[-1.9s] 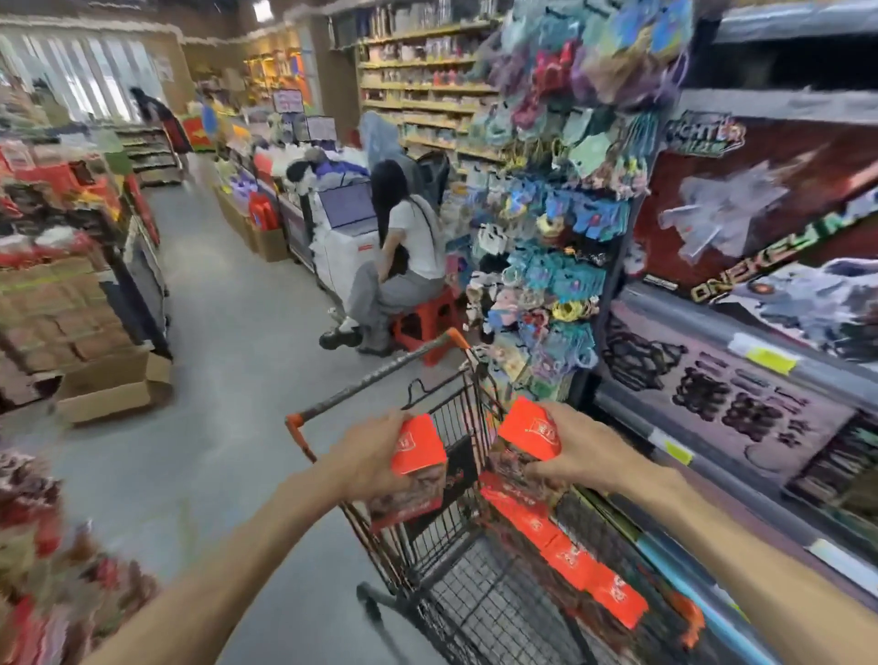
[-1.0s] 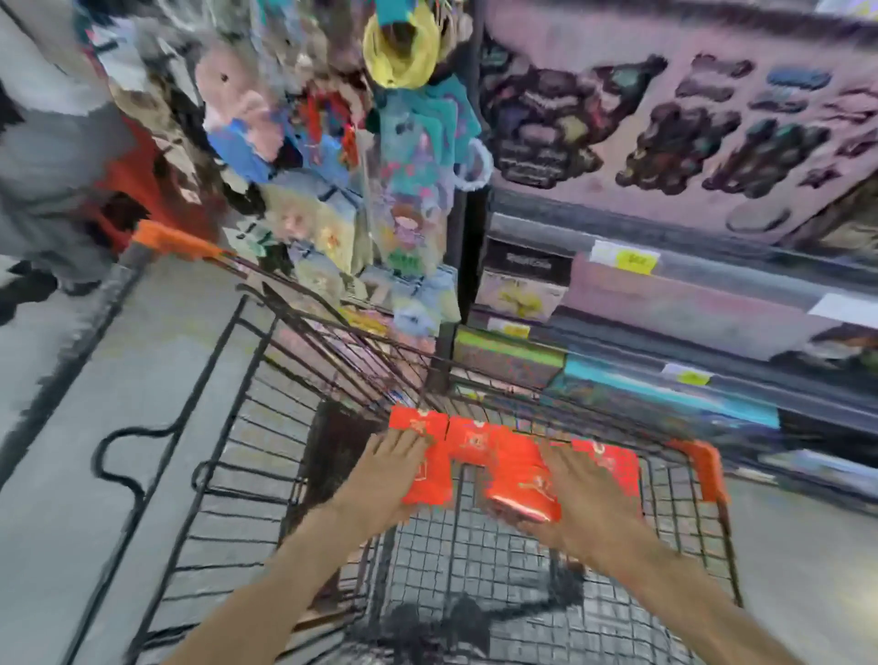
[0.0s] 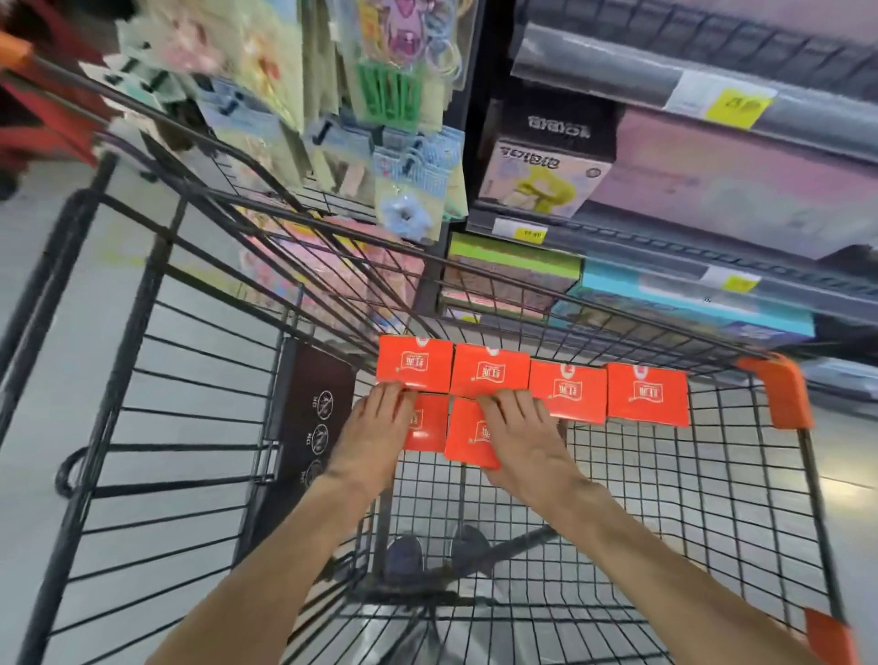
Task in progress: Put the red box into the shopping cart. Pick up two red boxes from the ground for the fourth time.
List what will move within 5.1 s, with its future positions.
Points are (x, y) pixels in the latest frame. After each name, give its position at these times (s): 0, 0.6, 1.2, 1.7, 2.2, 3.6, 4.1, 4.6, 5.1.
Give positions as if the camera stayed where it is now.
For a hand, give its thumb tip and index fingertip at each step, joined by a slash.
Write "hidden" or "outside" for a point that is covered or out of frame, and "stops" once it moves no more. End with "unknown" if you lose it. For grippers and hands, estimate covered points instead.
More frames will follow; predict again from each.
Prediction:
red box: (421, 422) (424, 423) (415, 405) stops
left hand: (377, 457)/(407, 383) (409, 455)/(423, 390) unknown

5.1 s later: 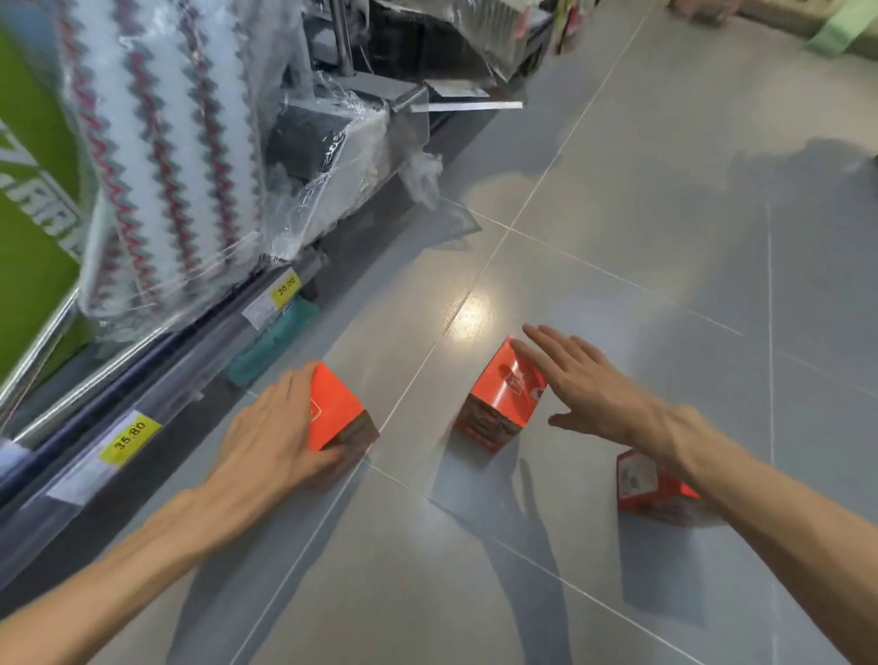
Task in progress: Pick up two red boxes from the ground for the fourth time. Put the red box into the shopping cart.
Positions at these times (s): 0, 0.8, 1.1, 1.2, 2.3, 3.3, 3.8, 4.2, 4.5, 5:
red box: (338, 417) (377, 337) hidden hidden hidden hidden hidden hidden hidden hidden
red box: (502, 394) (585, 324) hidden hidden hidden hidden hidden hidden hidden hidden
left hand: (354, 453)/(320, 372) (401, 344)/(384, 259) unknown
right hand: (551, 425)/(519, 333) (615, 356)/(609, 271) unknown

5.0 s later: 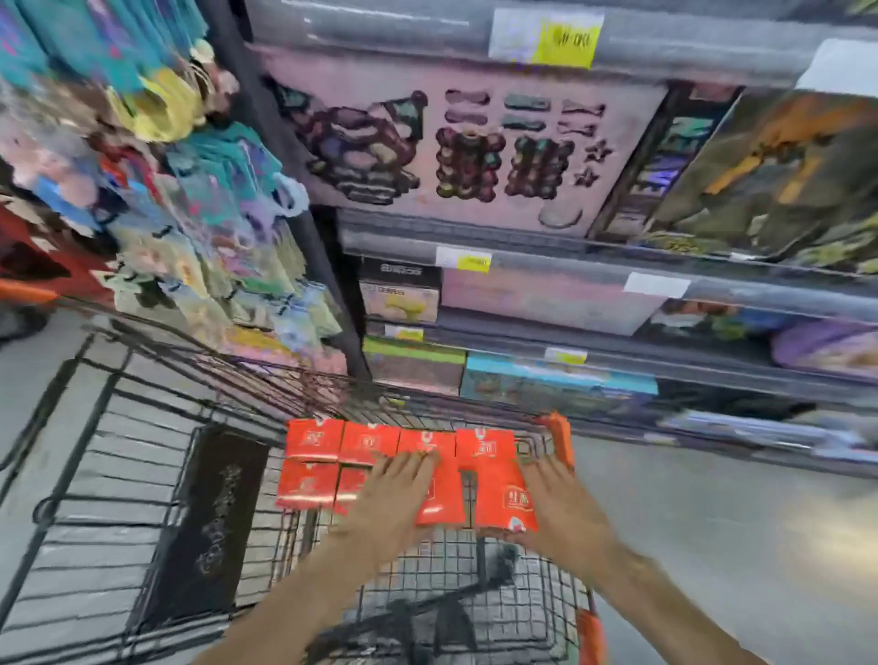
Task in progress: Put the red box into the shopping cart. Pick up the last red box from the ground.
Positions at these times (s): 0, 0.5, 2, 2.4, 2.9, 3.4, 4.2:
red box: (435, 494) (431, 500) (505, 614) hidden hidden hidden hidden
red box: (505, 496) (495, 507) (566, 619) hidden hidden hidden hidden
left hand: (447, 523)/(436, 447) (424, 525)/(439, 462) (799, 544)/(817, 460) unknown
right hand: (497, 537)/(517, 457) (498, 550)/(509, 484) outside unknown

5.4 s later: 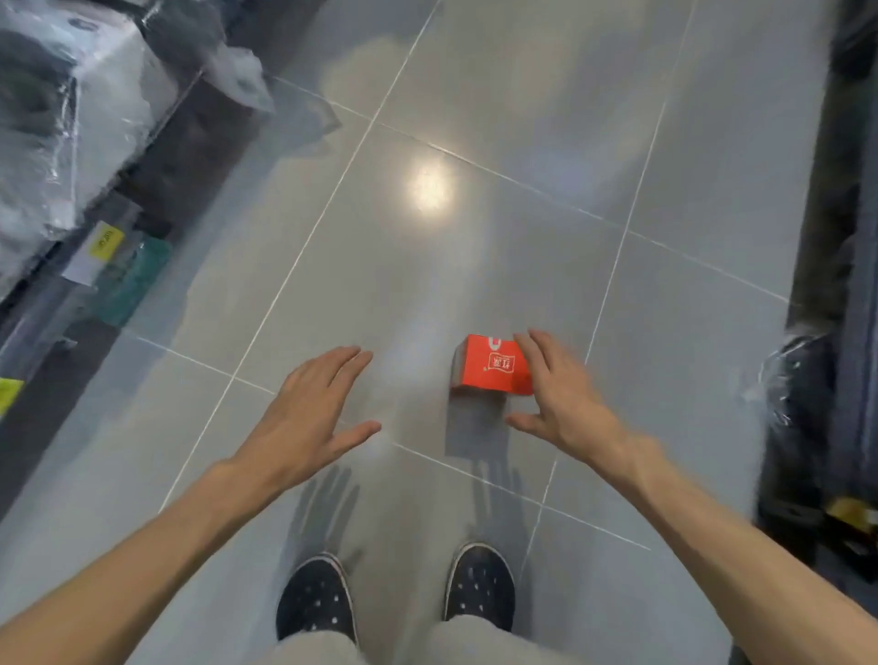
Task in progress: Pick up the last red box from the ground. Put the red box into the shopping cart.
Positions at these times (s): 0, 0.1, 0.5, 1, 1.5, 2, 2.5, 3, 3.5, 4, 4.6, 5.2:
red box: (492, 366) (492, 366) (484, 361) (533, 264) hidden hidden hidden hidden hidden hidden hidden hidden
left hand: (379, 420)/(366, 354) (387, 407)/(378, 345) (394, 364)/(389, 317) (315, 272)/(300, 174) unknown
right hand: (504, 424)/(524, 340) (493, 410)/(508, 329) (481, 389)/(491, 334) (525, 297)/(564, 215) unknown

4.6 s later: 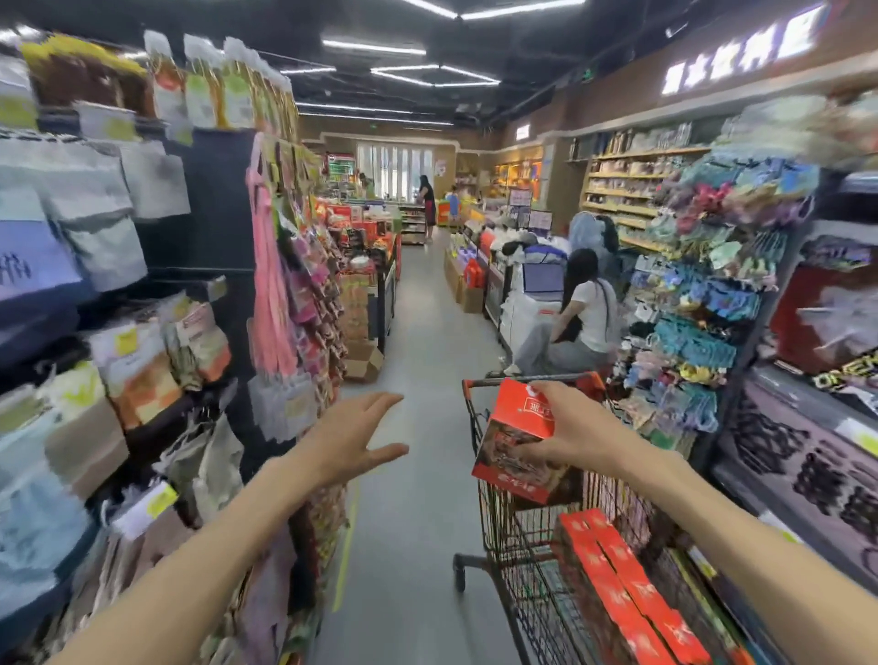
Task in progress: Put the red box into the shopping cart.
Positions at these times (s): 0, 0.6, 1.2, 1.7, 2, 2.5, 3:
red box: (520, 440) (552, 345) (621, 344) (639, 388) (619, 435) (568, 496) (552, 516)
left hand: (409, 444)/(400, 392) (489, 341)/(490, 316) (576, 333)/(589, 325) (595, 371)/(617, 363) (581, 410)/(602, 406) (566, 460)/(584, 456) (565, 466)/(583, 462)
right hand: (509, 453)/(525, 390) (542, 349)/(561, 326) (607, 344)/(635, 331) (626, 384)/(675, 379) (605, 432)/(648, 433) (552, 491)/(586, 500) (537, 519)/(565, 516)

